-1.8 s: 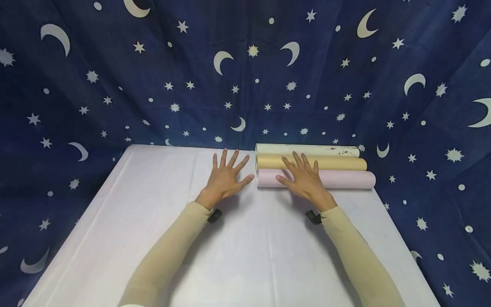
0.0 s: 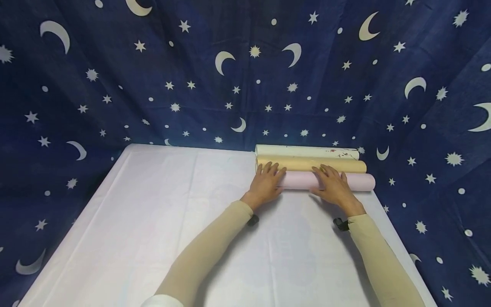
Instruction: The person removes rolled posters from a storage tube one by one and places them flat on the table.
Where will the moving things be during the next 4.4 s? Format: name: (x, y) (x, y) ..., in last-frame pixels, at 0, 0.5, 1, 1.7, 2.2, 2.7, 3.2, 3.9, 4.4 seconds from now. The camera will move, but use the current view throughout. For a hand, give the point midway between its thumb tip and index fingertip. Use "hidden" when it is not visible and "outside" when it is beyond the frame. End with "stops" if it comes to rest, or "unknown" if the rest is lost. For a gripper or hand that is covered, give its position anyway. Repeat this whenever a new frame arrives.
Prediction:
pink tube: (316, 181) (315, 180) (315, 181) (307, 184) (291, 191) (272, 198) (269, 199) stops
left hand: (286, 179) (287, 180) (286, 180) (269, 184) (252, 190) (235, 199) (230, 199) (197, 195) (202, 198)
right hand: (314, 179) (320, 181) (321, 182) (308, 186) (292, 192) (275, 200) (271, 200) (234, 199) (235, 199)

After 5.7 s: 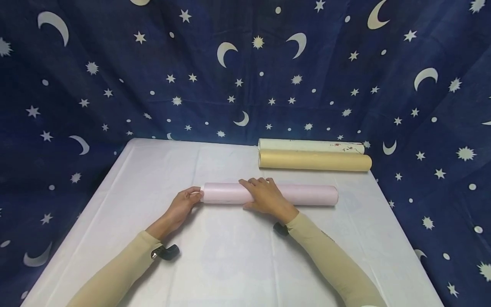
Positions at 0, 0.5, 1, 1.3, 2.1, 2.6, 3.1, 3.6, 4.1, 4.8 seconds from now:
pink tube: (271, 194) (271, 192) (276, 191) (278, 192) (287, 190) (295, 189) (301, 189) (307, 190) (311, 190) (319, 188)
photo poster with white back: (203, 194) (202, 190) (199, 189) (199, 189) (200, 186) (201, 183) (202, 183) (202, 182) (203, 182) (199, 179)
left hand: (204, 194) (203, 191) (195, 189) (191, 188) (183, 185) (179, 183) (174, 181) (168, 180) (165, 180) (148, 178)
right hand: (242, 194) (244, 193) (248, 192) (250, 192) (259, 190) (266, 189) (273, 188) (278, 189) (283, 188) (292, 186)

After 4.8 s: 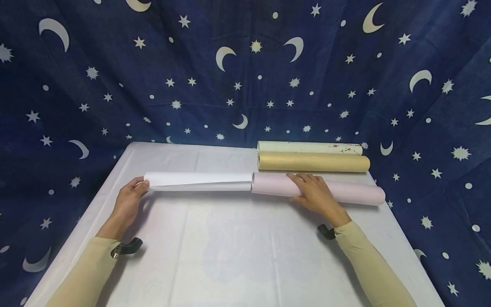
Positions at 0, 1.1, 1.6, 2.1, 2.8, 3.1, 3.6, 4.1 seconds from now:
pink tube: (318, 189) (321, 179) stops
photo poster with white back: (199, 182) (190, 175) (196, 176) (215, 178) (248, 193) (250, 195) (249, 199) (249, 204)
left hand: (148, 181) (141, 180) (147, 180) (165, 177) (201, 175) (205, 176) (205, 176) (202, 171)
right hand: (291, 187) (296, 179) (298, 176) (303, 167) (271, 190) (265, 198) (268, 194) (274, 192)

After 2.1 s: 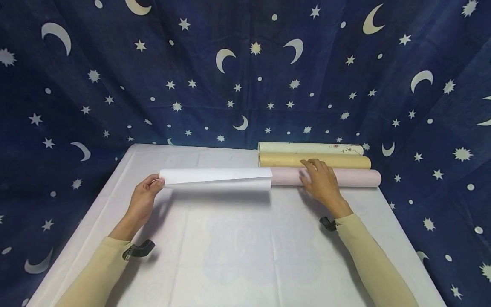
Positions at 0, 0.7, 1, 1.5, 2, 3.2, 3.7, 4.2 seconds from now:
photo poster with white back: (216, 179) (248, 194) (250, 197) (249, 200) (249, 205) (242, 181) (244, 186) (244, 188)
left hand: (165, 179) (201, 177) (205, 178) (205, 178) (202, 173) (217, 177) (212, 179) (214, 180)
right hand: (303, 169) (271, 192) (265, 200) (268, 195) (274, 193) (270, 182) stops

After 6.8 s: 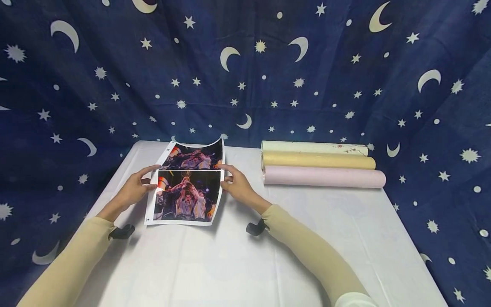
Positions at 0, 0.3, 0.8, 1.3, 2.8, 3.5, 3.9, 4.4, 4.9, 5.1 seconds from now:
photo poster with white back: (188, 175) (177, 172) (163, 170) (159, 172) (156, 175) stops
left hand: (157, 176) (147, 174) (133, 172) (128, 173) (168, 160) (212, 172) (229, 174) (247, 169) (255, 164) (258, 162)
right hand: (220, 175) (210, 172) (196, 171) (191, 175) (231, 172) (266, 178) (282, 174) (297, 166) (303, 163) (302, 161)

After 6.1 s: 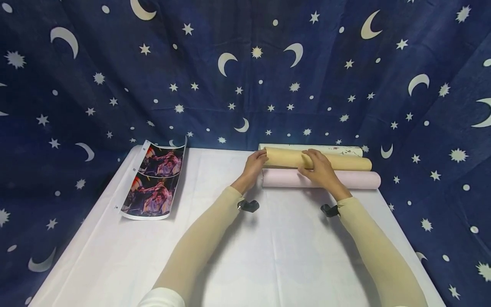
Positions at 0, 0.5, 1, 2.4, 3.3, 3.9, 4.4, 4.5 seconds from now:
yellow tube: (317, 161) (321, 157) (322, 158) (309, 186) (297, 203) stops
left hand: (269, 153) (279, 148) (277, 150) (244, 180) (233, 201) stops
right hand: (303, 160) (315, 157) (314, 157) (293, 186) (280, 205) (279, 206) (258, 204) (255, 204)

